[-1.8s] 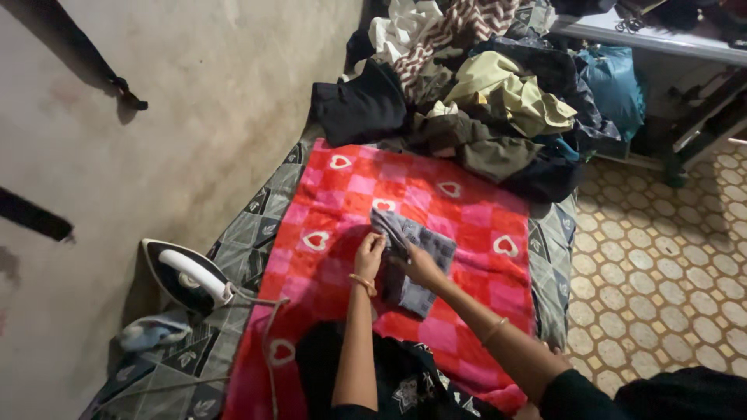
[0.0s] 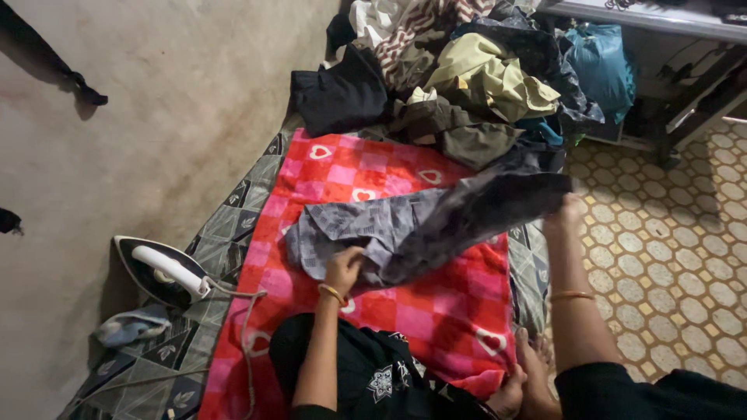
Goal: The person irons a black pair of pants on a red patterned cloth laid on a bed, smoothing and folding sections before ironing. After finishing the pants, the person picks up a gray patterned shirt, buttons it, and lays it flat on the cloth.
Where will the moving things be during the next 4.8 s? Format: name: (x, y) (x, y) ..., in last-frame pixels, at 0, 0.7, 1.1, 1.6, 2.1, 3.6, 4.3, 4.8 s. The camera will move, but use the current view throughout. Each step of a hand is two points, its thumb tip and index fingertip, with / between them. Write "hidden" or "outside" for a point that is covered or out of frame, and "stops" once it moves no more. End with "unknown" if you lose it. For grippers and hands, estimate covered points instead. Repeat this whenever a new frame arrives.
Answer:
gray patterned shirt: (414, 231) (428, 222) (438, 229) (433, 212) (406, 84) (378, 190) (383, 216) (384, 208)
left hand: (360, 258)/(361, 250) (371, 231)/(363, 218) (364, 252)/(370, 238) (366, 194)/(359, 196) (141, 45)/(166, 38) (373, 278)/(364, 259) (391, 284)/(386, 281) (407, 288)/(397, 286)
right hand: (576, 182)/(569, 181) (418, 272)/(418, 271) (419, 244)/(419, 241) (422, 160)/(422, 158) (586, 128)/(579, 121) (406, 268)/(403, 260) (408, 289)/(416, 285) (414, 292)/(418, 289)

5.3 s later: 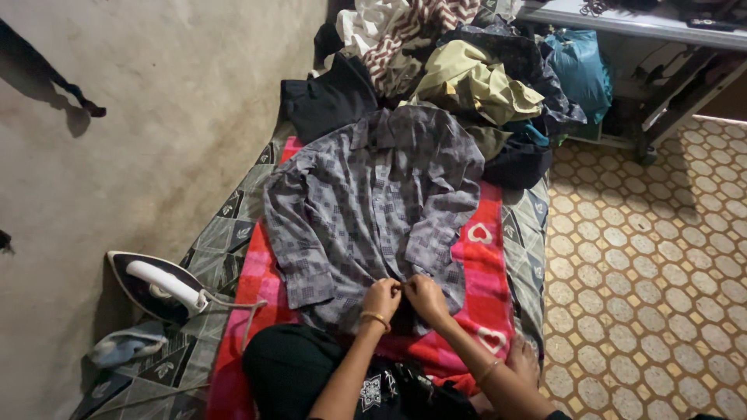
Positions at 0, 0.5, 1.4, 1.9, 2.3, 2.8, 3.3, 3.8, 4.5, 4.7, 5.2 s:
gray patterned shirt: (376, 212) (378, 213) (376, 212) (378, 212) (379, 223) (377, 232) (377, 232) (376, 233) (377, 229) (378, 230) (381, 241)
left hand: (399, 289)/(397, 285) (402, 286)/(399, 281) (401, 287)/(397, 272) (383, 273)/(384, 264) (382, 306)/(380, 307) (403, 294)/(400, 291) (412, 292)/(410, 282) (407, 277)/(404, 275) (405, 282)/(399, 277) (377, 263)/(369, 263) (369, 276)/(355, 263)
right hand: (406, 286)/(412, 285) (404, 284)/(402, 290) (406, 280)/(402, 281) (404, 281)/(401, 286) (433, 292)/(434, 292) (415, 306)/(418, 296) (425, 281)/(430, 281) (413, 274)/(416, 277) (410, 272)/(411, 275) (439, 258)/(435, 260) (462, 261)/(465, 251)

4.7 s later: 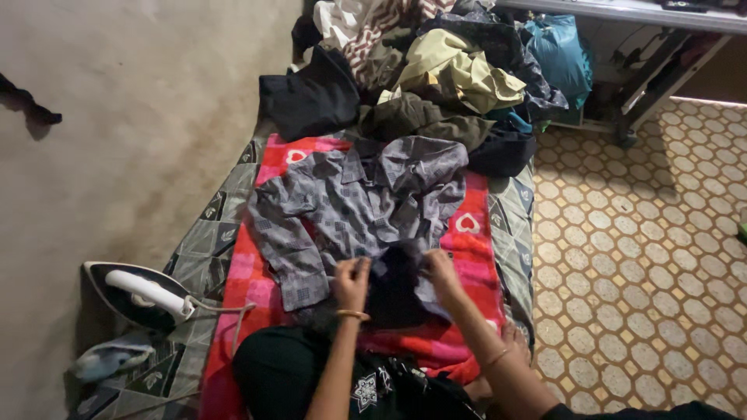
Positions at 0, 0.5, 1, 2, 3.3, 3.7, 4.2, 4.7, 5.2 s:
gray patterned shirt: (366, 226) (370, 237) (366, 237) (367, 240) (373, 247) (372, 242) (369, 244) stops
left hand: (366, 260)/(359, 260) (359, 273)/(344, 261) (386, 273)/(380, 261) (393, 270)/(385, 265) (360, 261)/(355, 261) (385, 265)/(389, 244) (399, 263)/(389, 256) (397, 267)/(394, 264) (391, 268)/(388, 264)
right hand: (429, 252)/(425, 254) (452, 253)/(454, 244) (392, 267)/(396, 266) (399, 267)/(396, 273) (440, 245)/(440, 235) (400, 257)/(402, 255) (403, 255)/(407, 251) (402, 260)/(408, 256) (396, 261)/(402, 260)

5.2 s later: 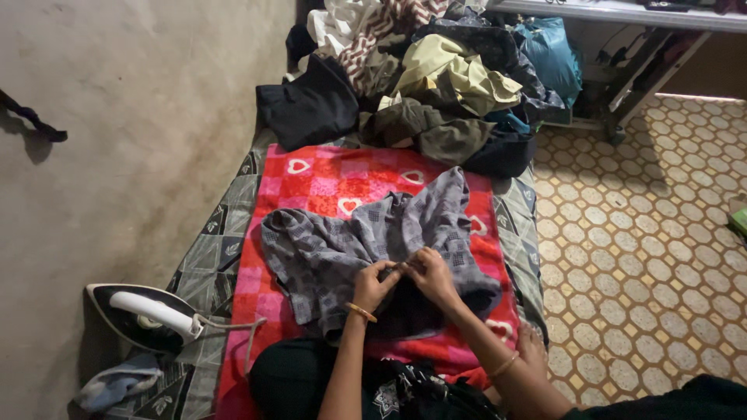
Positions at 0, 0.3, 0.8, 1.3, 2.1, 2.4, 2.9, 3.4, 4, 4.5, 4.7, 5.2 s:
gray patterned shirt: (377, 253) (376, 252) (380, 257) (384, 254) (419, 276) (408, 262) (423, 238) (529, 118) (562, 67) (423, 183) stops
left hand: (400, 273)/(397, 268) (394, 271)/(394, 273) (329, 263)/(327, 260) (401, 294)/(391, 278) (494, 232)/(496, 208) (453, 144)/(442, 158) (421, 55)/(433, 58) (316, 27)/(326, 34) (305, 51)/(309, 57) (288, 222)/(269, 221) (307, 254)/(284, 250) (326, 238)/(307, 228)
right hand: (405, 265)/(410, 264) (396, 274)/(398, 267) (489, 236)/(503, 231) (473, 240)/(479, 234) (532, 209)/(529, 206) (498, 210)/(488, 206) (452, 217)/(446, 212) (538, 22)/outside (442, 127)/(443, 99) (387, 321)/(384, 302) (393, 302)/(389, 294) (368, 332)/(347, 313)

